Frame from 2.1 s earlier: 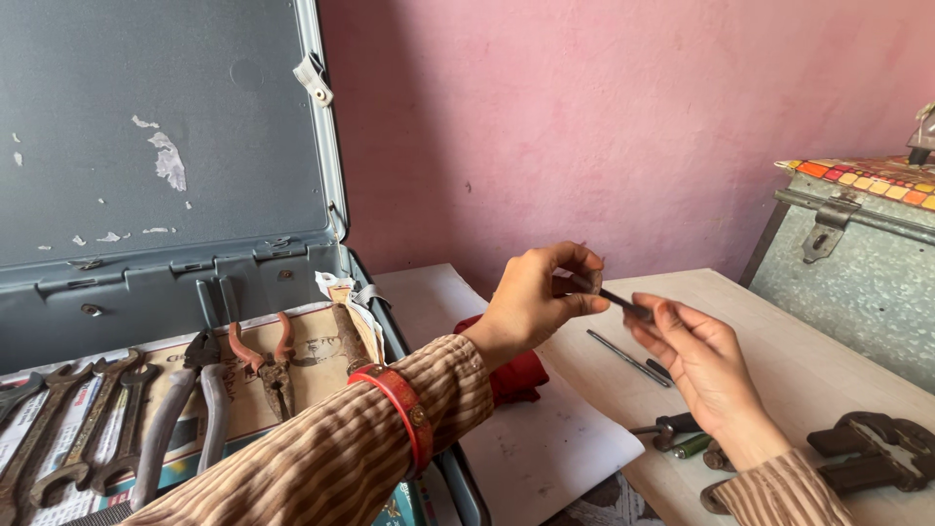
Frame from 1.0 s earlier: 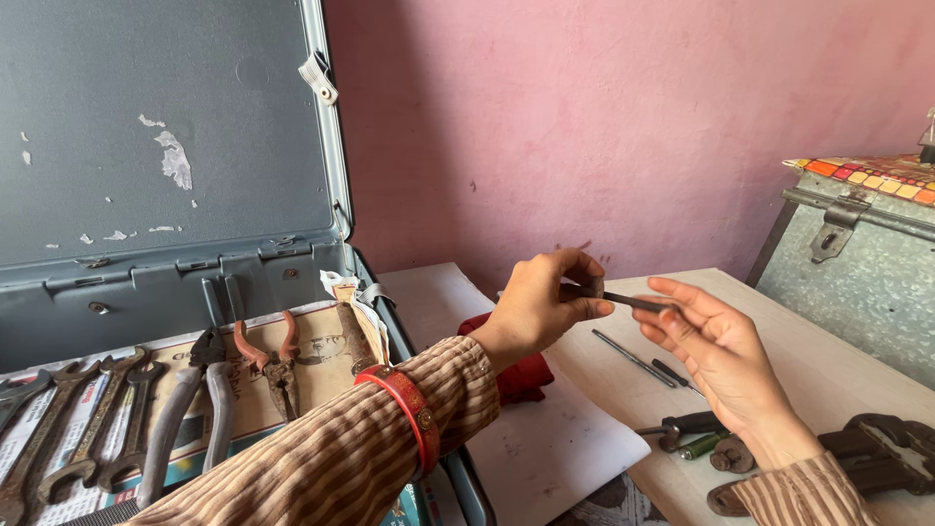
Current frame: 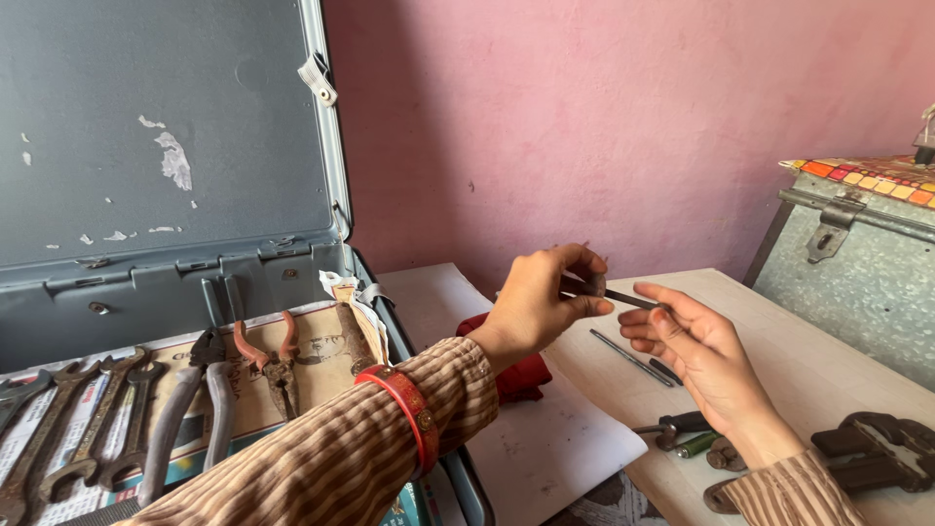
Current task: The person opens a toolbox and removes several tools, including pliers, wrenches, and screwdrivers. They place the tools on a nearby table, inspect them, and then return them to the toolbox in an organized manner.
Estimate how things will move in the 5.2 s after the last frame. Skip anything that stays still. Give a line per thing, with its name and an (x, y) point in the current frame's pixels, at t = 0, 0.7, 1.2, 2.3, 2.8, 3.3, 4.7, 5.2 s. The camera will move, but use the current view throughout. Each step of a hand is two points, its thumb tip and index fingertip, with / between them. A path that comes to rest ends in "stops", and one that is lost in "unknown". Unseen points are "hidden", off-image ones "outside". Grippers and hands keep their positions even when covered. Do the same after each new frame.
long rusty bolt with washer: (617, 297) (621, 306) (612, 303) (625, 302) (622, 291) (627, 301) (633, 318) (629, 304)
left hand: (611, 309)/(597, 276) (611, 322)/(613, 289) (610, 315)/(602, 279) (622, 305)/(603, 268) (599, 273)/(588, 273) (619, 317)/(614, 280) (617, 351)/(597, 318) (630, 322)/(624, 283)
right hand: (668, 311)/(645, 310) (677, 301)/(652, 336) (651, 320)/(630, 320) (658, 313)/(634, 321) (670, 305)/(643, 304) (671, 306)/(648, 307) (678, 300)/(653, 334) (684, 300)/(658, 340)

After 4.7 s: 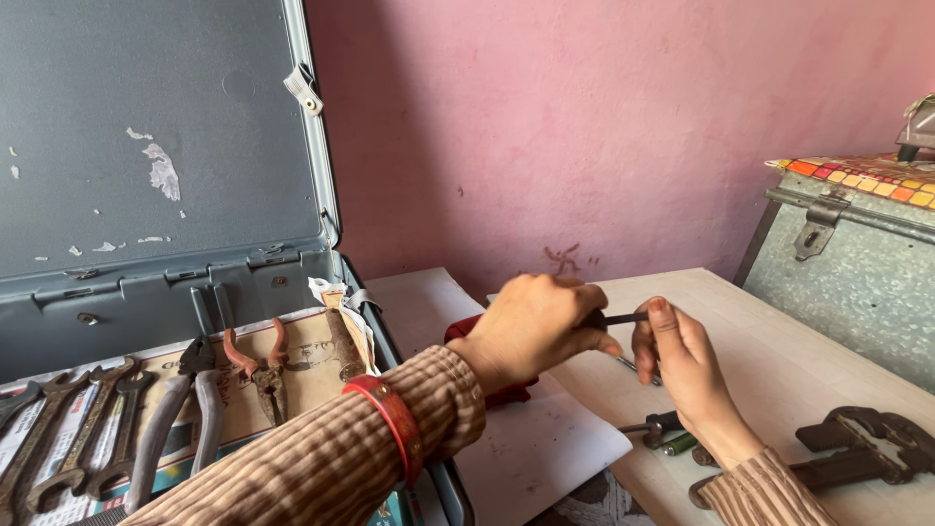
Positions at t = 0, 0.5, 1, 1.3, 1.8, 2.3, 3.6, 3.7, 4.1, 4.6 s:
long rusty bolt with washer: (617, 319) (613, 305) (606, 298) (619, 312) (611, 297) (609, 309) (577, 251) (567, 246) (572, 267) (579, 273)
left hand: (600, 352)/(581, 319) (611, 323)/(605, 284) (594, 308)/(609, 275) (630, 310)/(612, 305) (602, 311)/(586, 275) (592, 334)/(599, 290) (585, 281)/(551, 249) (578, 276)/(544, 239) (584, 299)/(559, 247) (572, 296)/(566, 254)
right hand: (660, 300)/(637, 334) (666, 300)/(643, 340) (643, 309)/(623, 326) (663, 301)/(633, 332) (660, 307)/(641, 306) (655, 297)/(630, 320) (600, 240)/(603, 201) (595, 241)/(585, 205) (607, 244)/(601, 244) (617, 255)/(602, 277)

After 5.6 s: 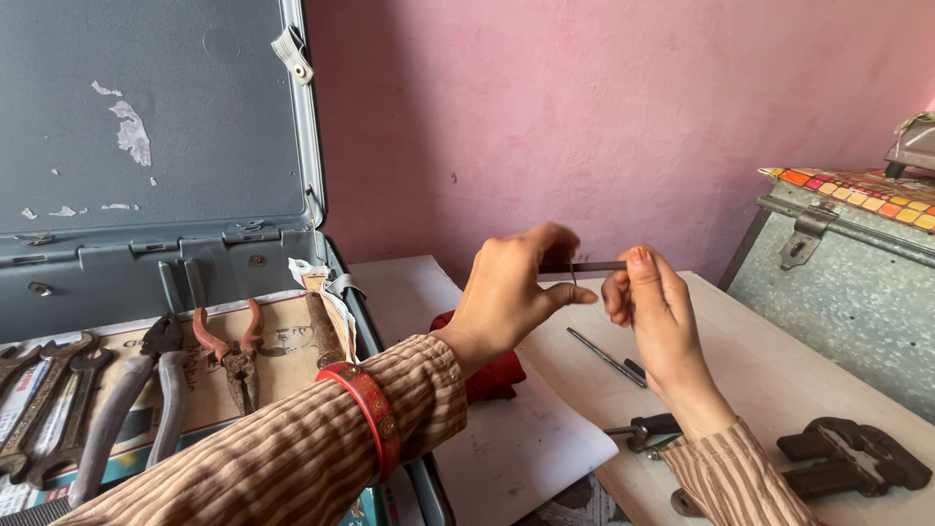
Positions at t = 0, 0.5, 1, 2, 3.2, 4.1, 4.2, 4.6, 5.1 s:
long rusty bolt with washer: (589, 267) (592, 272) (586, 276) (587, 282) (590, 294) (592, 300) (588, 299) (597, 297) (584, 298)
left hand: (590, 302)/(567, 248) (593, 304)/(578, 253) (593, 300)/(583, 252) (602, 306)/(566, 283) (599, 312)/(564, 300) (596, 317)/(567, 299) (588, 321)/(581, 288) (594, 317)/(592, 269) (584, 316)/(563, 296)
right hand: (643, 253)/(619, 283) (640, 263)/(623, 290) (628, 276)/(613, 299) (623, 285)/(597, 306) (621, 275)/(610, 304) (622, 278)/(600, 314) stops

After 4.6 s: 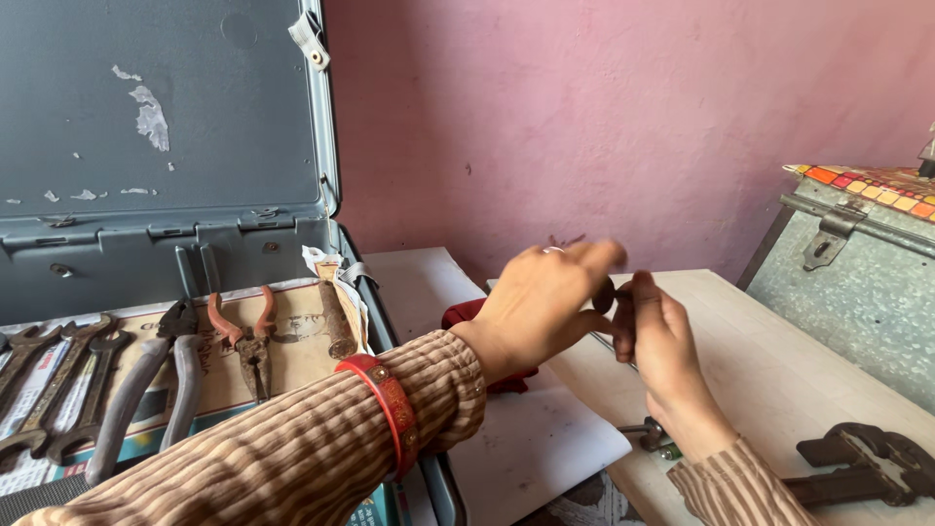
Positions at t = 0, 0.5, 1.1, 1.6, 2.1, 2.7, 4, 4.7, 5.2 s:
left hand: (613, 316)/(611, 266) (601, 314)/(579, 294) (607, 316)/(605, 253) (604, 311)/(592, 262) (606, 326)/(575, 296) (620, 313)/(585, 304) (608, 319)/(600, 290) (605, 306)/(587, 279) (609, 310)/(585, 284)
right hand: (643, 275)/(614, 308) (640, 278)/(614, 310) (640, 277)/(613, 307) (638, 281)/(608, 313) (629, 284)/(608, 317) (638, 284)/(612, 324) (649, 275)/(626, 320) (649, 289)/(615, 285) (638, 294)/(619, 289)

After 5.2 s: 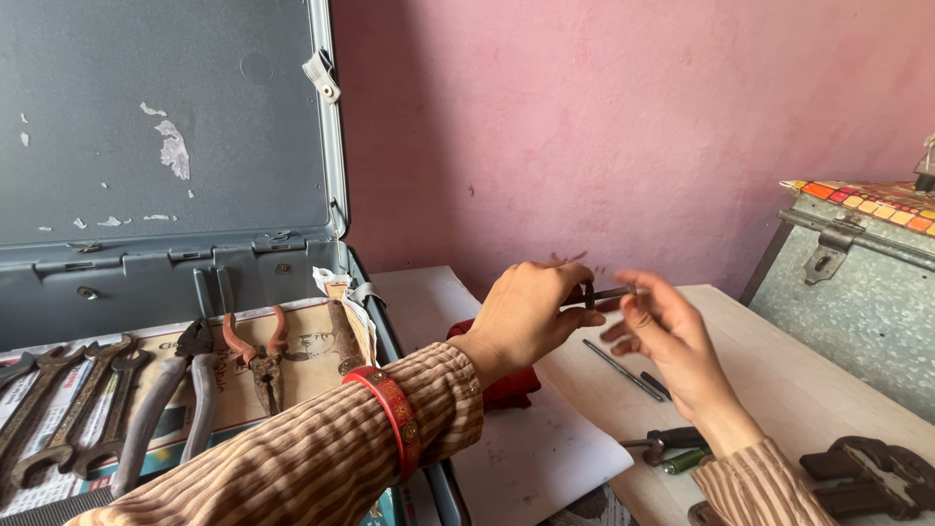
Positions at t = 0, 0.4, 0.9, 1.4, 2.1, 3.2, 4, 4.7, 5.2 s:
long rusty bolt with washer: (603, 294) (603, 293) (602, 303) (600, 309) (605, 311) (598, 314) (581, 326) (597, 300) (600, 291)
left hand: (605, 321)/(582, 297) (598, 319)/(572, 302) (600, 328)/(578, 308) (599, 327)/(584, 304) (604, 331)/(592, 303) (599, 335)/(581, 312) (561, 354)/(564, 333) (609, 295)/(585, 273) (605, 276)/(570, 259)
right hand: (634, 306)/(616, 301) (636, 303)/(613, 298) (636, 292)/(611, 310) (627, 299)/(605, 321) (640, 290)/(609, 322) (620, 307)/(612, 321) (608, 317)/(585, 322) (598, 333)/(597, 324) (614, 314)/(603, 302)

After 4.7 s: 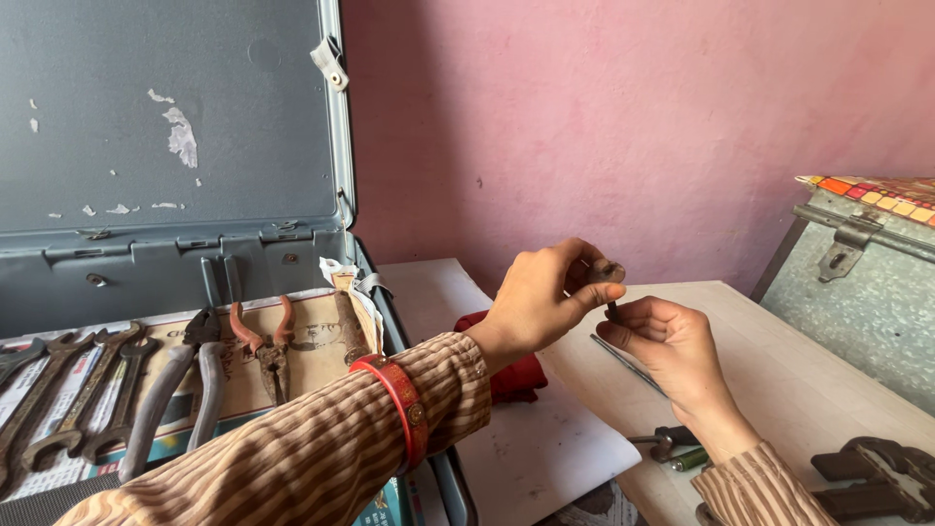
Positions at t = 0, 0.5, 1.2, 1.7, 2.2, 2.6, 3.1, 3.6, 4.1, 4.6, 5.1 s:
long rusty bolt with washer: (609, 297) (613, 287) (622, 285) (629, 292) (698, 253) (754, 277) (759, 269) (766, 271) (758, 275) (754, 284) (658, 280)
small dark metal nut: hidden hidden hidden hidden hidden hidden hidden (714, 405) (712, 397) (696, 314) (602, 312)
left hand: (623, 292)/(598, 269) (620, 273)/(583, 254) (620, 274)/(595, 249) (628, 290)/(590, 260) (640, 323)/(644, 309) (743, 431)/(756, 410) (724, 448)/(715, 436) (709, 411)/(701, 406) (709, 403)/(706, 392) (690, 320)/(692, 318) (599, 308)/(599, 297)
right hand: (609, 330)/(608, 321) (626, 311)/(615, 298) (642, 306)/(632, 294) (640, 310)/(654, 305) (708, 285)/(709, 275) (761, 300)/(763, 288) (764, 299)/(764, 288) (764, 298)/(761, 290) (755, 303)/(748, 295) (732, 296)/(733, 281) (628, 294)/(635, 283)

